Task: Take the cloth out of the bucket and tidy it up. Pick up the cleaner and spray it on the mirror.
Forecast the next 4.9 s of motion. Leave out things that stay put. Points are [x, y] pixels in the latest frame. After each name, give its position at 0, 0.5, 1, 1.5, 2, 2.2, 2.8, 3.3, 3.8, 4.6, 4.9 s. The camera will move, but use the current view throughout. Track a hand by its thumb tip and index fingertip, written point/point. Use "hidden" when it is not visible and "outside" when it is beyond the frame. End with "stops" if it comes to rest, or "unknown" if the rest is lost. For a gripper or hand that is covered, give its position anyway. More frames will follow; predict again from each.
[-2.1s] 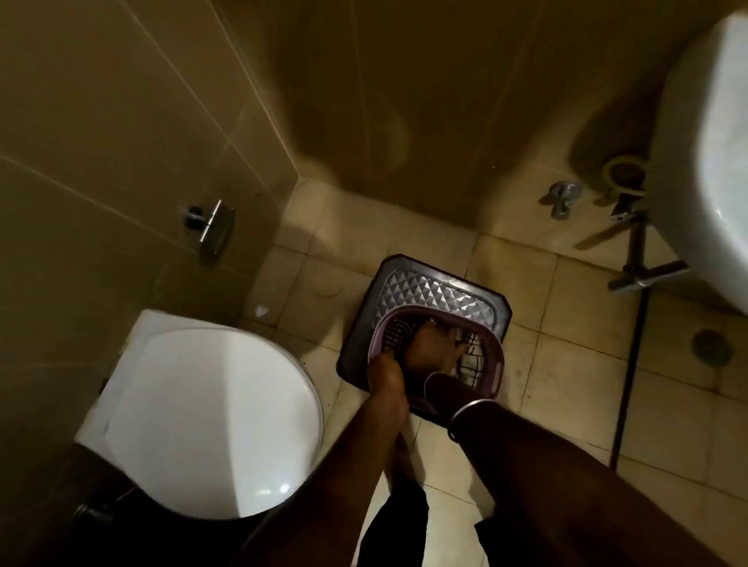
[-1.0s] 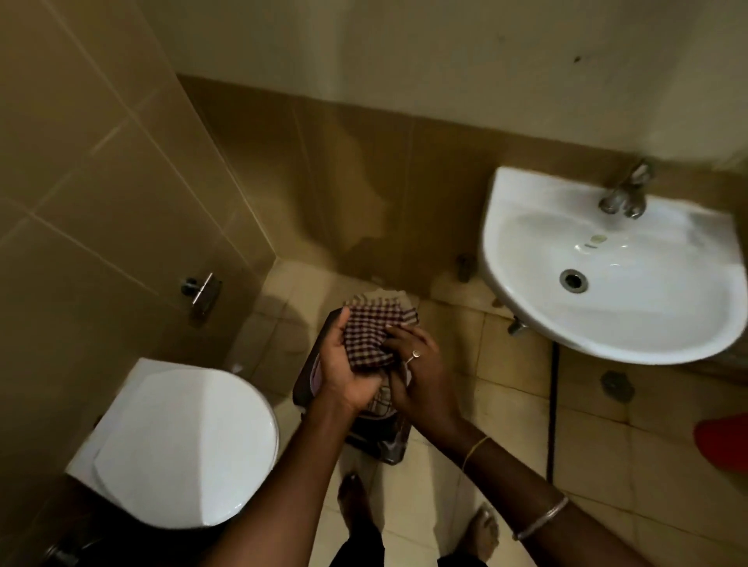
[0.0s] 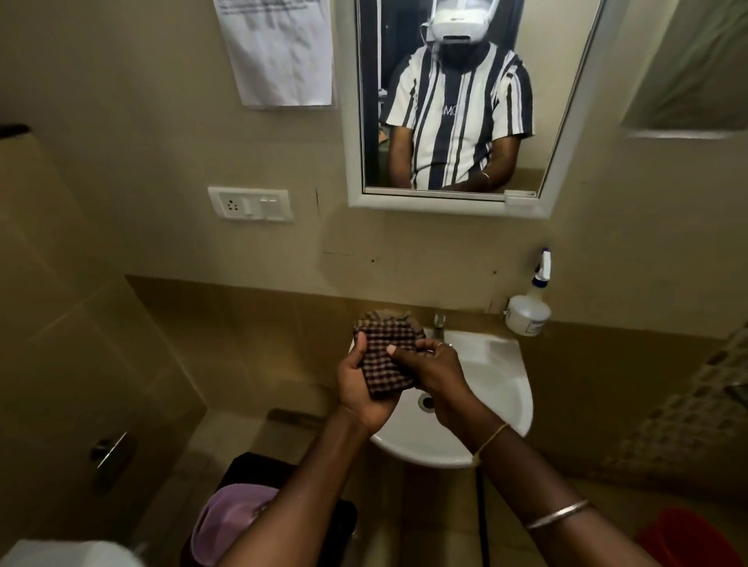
dark brown checkered cloth: [387, 354] [413, 313] [395, 315] [422, 301] [441, 300] [443, 293] [451, 293] [465, 284] [465, 268] [416, 277] [403, 279]
white spray bottle with blue nozzle: [531, 304] [531, 304] [531, 304] [531, 304] [531, 304] [531, 304] [531, 304] [528, 299] [526, 311] [466, 354] [434, 363]
left hand: [368, 339]/[398, 338] [384, 296]/[421, 305] [402, 337]/[414, 340] [413, 284]/[437, 292] [438, 282]/[452, 288] [448, 274]/[451, 274] [436, 278]/[454, 286] [458, 276]/[473, 278] [459, 257]/[469, 264] [402, 259]/[420, 266] [389, 263]/[412, 270]
right hand: [389, 351]/[406, 346] [418, 301]/[424, 294] [419, 284]/[423, 279] [445, 282]/[438, 291] [453, 293]/[440, 298] [458, 292]/[440, 293] [473, 288]/[453, 287] [535, 264]/[541, 266] [522, 273]/[543, 265] [459, 315]/[459, 293] [426, 331]/[420, 311]

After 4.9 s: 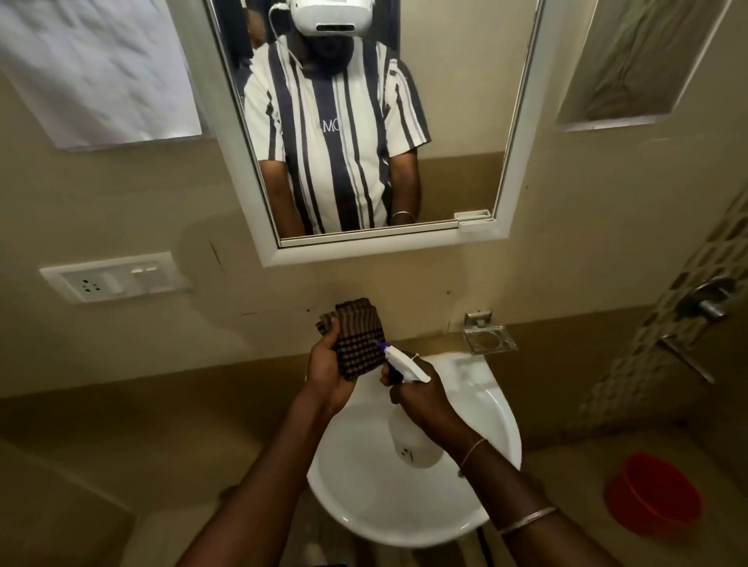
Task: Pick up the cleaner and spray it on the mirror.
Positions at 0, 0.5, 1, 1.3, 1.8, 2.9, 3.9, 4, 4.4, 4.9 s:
dark brown checkered cloth: [355, 338] [354, 351] [375, 391] [380, 394] [302, 273] [183, 119] [261, 320] [255, 334] [260, 364] [305, 388]
white spray bottle with blue nozzle: [411, 419] [425, 445] [451, 506] [471, 519] [430, 367] [411, 221] [423, 372] [399, 386] [382, 421] [416, 435]
left hand: [333, 322]/[363, 323] [326, 337]/[357, 334] [337, 383]/[373, 365] [333, 389]/[374, 362] [226, 265]/[290, 229] [61, 68]/[173, 39] [191, 316]/[246, 277] [185, 328]/[239, 291] [202, 364]/[243, 333] [262, 386]/[298, 359]
right hand: [401, 401]/[387, 377] [410, 429]/[402, 397] [449, 510]/[432, 475] [472, 520]/[471, 493] [427, 343]/[409, 313] [422, 142]/[414, 91] [414, 353]/[412, 328] [389, 374]/[381, 342] [376, 409]/[369, 387] [417, 417]/[412, 403]

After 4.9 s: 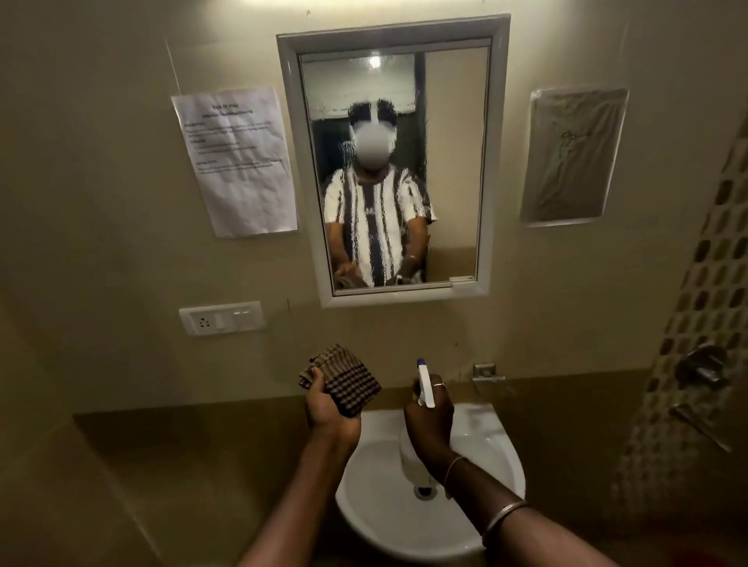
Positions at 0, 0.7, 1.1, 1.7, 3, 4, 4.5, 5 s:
dark brown checkered cloth: [344, 379] [373, 438] [381, 457] [365, 491] outside [420, 513] [388, 480] [372, 465]
white spray bottle with blue nozzle: [421, 435] [427, 484] [437, 505] [435, 540] outside outside [461, 510] [435, 500]
left hand: [318, 371]/[341, 363] [353, 429]/[371, 423] [364, 446]/[379, 440] [347, 483]/[362, 477] [349, 561]/[365, 549] [402, 500]/[419, 492] [371, 467]/[387, 460] [358, 451]/[376, 447]
right hand: [418, 406]/[413, 393] [423, 463]/[421, 444] [425, 479]/[426, 462] [418, 500]/[414, 488] outside [489, 524]/[491, 515] [451, 469]/[452, 464] [425, 463]/[427, 454]

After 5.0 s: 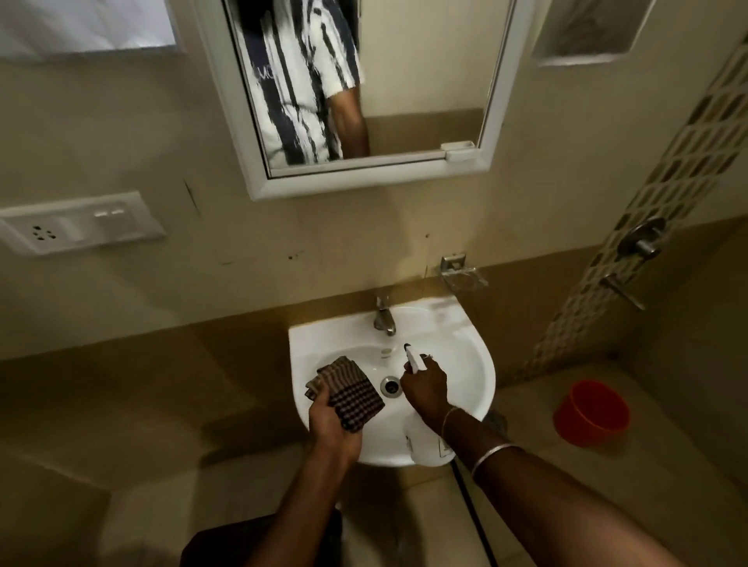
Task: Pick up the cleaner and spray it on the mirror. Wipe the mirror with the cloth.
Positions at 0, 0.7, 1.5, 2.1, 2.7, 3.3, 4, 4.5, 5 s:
dark brown checkered cloth: [348, 393] [394, 283] [402, 266] [412, 265] [407, 273] [369, 197] outside outside outside
white spray bottle with blue nozzle: [427, 419] [469, 274] [497, 225] [498, 227] [501, 222] stops
left hand: [330, 382]/[349, 371] [376, 274]/[390, 267] [387, 260]/[397, 251] [396, 258]/[409, 248] [380, 256]/[402, 254] [342, 150]/[346, 163] outside outside outside
right hand: [409, 379]/[408, 369] [442, 274]/[441, 252] [466, 235]/[465, 219] [454, 238]/[476, 223] [439, 246]/[404, 263] [380, 190]/[360, 184] outside outside outside

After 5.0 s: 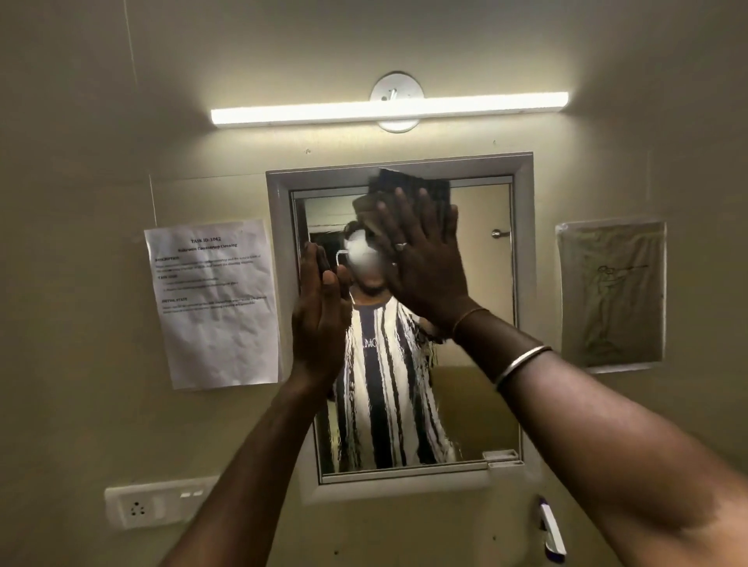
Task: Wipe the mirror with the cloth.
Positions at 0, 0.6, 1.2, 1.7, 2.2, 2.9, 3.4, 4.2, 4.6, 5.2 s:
dark brown checkered cloth: [406, 208] [458, 240] [334, 289] [476, 292] [379, 319] [465, 330] [386, 381] [497, 404] [355, 436] [452, 455]
left hand: [329, 274]/[307, 241] [309, 304]/[295, 266] [309, 355]/[286, 319] [314, 370]/[293, 329] [307, 379]/[297, 340] [319, 410]/[301, 370] [304, 412]/[294, 373] [308, 421]/[296, 380] [302, 422]/[293, 384] [310, 429]/[301, 390]
right hand: [380, 250]/[388, 204] [413, 264]/[462, 232] [323, 332]/[318, 286] [439, 316]/[479, 280] [339, 346]/[372, 301] [443, 364]/[459, 321] [345, 412]/[382, 370] [456, 417]/[512, 398] [324, 484]/[335, 434] [437, 495]/[445, 455]

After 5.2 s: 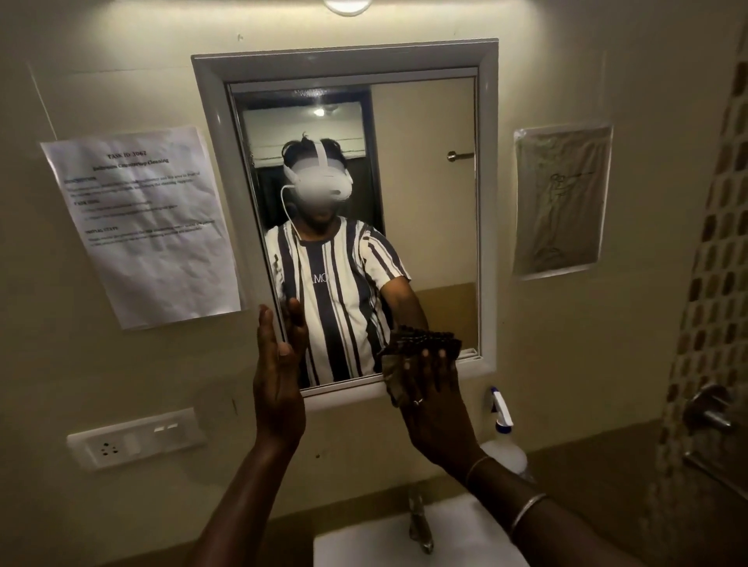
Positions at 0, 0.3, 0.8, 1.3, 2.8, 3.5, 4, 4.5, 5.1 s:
dark brown checkered cloth: [420, 359] [413, 355] [309, 375] [269, 257] [466, 67] [475, 293] [479, 352] [399, 369] [282, 262]
left hand: [284, 344]/[269, 310] [275, 349]/[262, 314] [247, 351]/[243, 324] [215, 330]/[211, 300] [376, 252]/[361, 222] [375, 355]/[360, 316] [341, 392]/[322, 356] [315, 401]/[291, 364] [288, 380]/[262, 350]
right hand: [408, 393]/[413, 360] [382, 388]/[405, 358] [289, 425]/[288, 382] [244, 297]/[250, 245] [444, 116]/[463, 56] [462, 323]/[479, 287] [455, 377]/[485, 344] [371, 409]/[381, 366] [280, 303]/[267, 260]

